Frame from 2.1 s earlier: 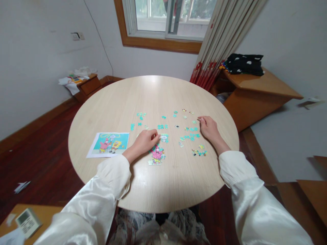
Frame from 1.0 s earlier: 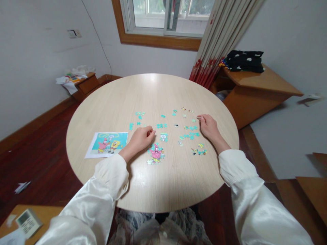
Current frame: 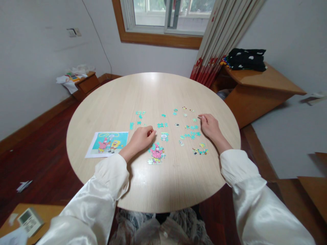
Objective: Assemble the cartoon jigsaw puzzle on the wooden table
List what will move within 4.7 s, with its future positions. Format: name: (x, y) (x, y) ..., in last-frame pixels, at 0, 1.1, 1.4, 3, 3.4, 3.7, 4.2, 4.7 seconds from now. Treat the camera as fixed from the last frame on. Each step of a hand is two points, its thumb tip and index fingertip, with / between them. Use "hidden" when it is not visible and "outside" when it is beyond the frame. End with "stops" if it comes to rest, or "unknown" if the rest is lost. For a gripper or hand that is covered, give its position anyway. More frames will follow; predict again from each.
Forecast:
left hand: (155, 132)/(150, 137) (155, 132)/(151, 138) (155, 132)/(152, 138) (153, 138)/(161, 139) (154, 142)/(160, 144) (155, 141)/(163, 141) (150, 131)/(155, 130) (146, 127)/(150, 127)
right hand: (202, 116)/(197, 118) (202, 116)/(197, 118) (202, 116)/(197, 118) (203, 116)/(198, 117) (203, 116)/(198, 118) (202, 118)/(197, 118) (192, 122)/(188, 123) (178, 126)/(175, 126)

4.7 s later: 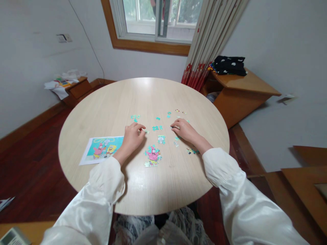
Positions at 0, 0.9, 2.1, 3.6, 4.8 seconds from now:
white puzzle piece with dark spot: (172, 127) (174, 125) (170, 154) (169, 160) (169, 160)
left hand: (141, 130)/(145, 130) (135, 127)/(139, 126) (138, 128)/(142, 128) (158, 144)/(161, 145) (154, 141)/(157, 142)
right hand: (172, 128)/(169, 128) (175, 123)/(173, 127) (173, 157)/(168, 150) (167, 160)/(165, 155) (170, 163)/(166, 158)

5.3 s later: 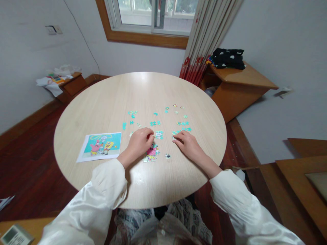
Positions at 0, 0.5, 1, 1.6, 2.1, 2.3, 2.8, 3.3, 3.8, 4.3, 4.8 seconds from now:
white and teal patterned puzzle piece: (174, 139) (173, 139) (161, 135) (161, 134) (160, 133) (160, 134) (163, 155) (161, 158) (159, 159) stops
left hand: (150, 136)/(154, 137) (152, 136)/(156, 137) (161, 135)/(161, 136) (160, 132)/(159, 130) (158, 132)/(159, 129) (159, 133)/(159, 129) (157, 131)/(156, 128) (156, 131)/(156, 128) (156, 131)/(156, 128) (156, 131)/(156, 128) (151, 141)/(155, 143)
right hand: (173, 140)/(171, 138) (174, 140)/(171, 140) (159, 137)/(161, 134) (162, 137)/(160, 131) (161, 137)/(159, 131) (161, 137)/(159, 132) (166, 156)/(160, 153) (164, 160)/(161, 158) (162, 160)/(158, 157) stops

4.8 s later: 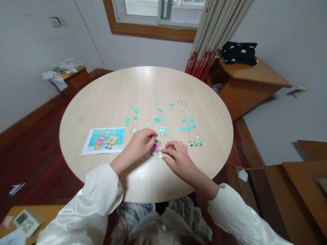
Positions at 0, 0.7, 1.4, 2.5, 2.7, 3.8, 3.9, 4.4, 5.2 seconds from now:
white puzzle piece with dark spot: (171, 153) (171, 153) (171, 153) (171, 153) (171, 153) (164, 154) stops
left hand: (155, 138)/(159, 139) (152, 166)/(165, 157) (153, 169)/(163, 157) (159, 168)/(163, 154) (159, 167)/(162, 157) (158, 168)/(162, 158) (158, 167)/(162, 158) (158, 168)/(162, 158) (159, 168)/(165, 155)
right hand: (163, 156)/(160, 153) (164, 157)/(159, 155) (178, 151)/(171, 145) (196, 149)/(191, 150) (183, 156)/(179, 154) (166, 157)/(162, 154) (166, 156)/(162, 155) (167, 157)/(161, 158) (185, 151)/(176, 149)

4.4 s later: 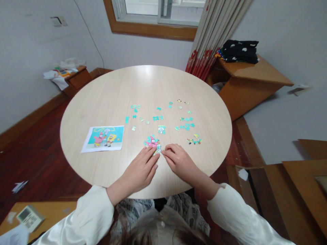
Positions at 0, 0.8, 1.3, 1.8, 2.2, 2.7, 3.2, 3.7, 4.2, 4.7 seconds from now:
yellow and black puzzle piece: (190, 141) (190, 141) (190, 142) (184, 144) (170, 151) (168, 151) stops
right hand: (165, 155)/(159, 156) (183, 149)/(173, 146) (193, 143)/(188, 140) (184, 144)/(180, 143) (171, 152)/(168, 150) (169, 152)/(165, 150) (168, 151)/(165, 151) (174, 150)/(167, 150) (174, 154)/(165, 152) (200, 143)/(192, 140)

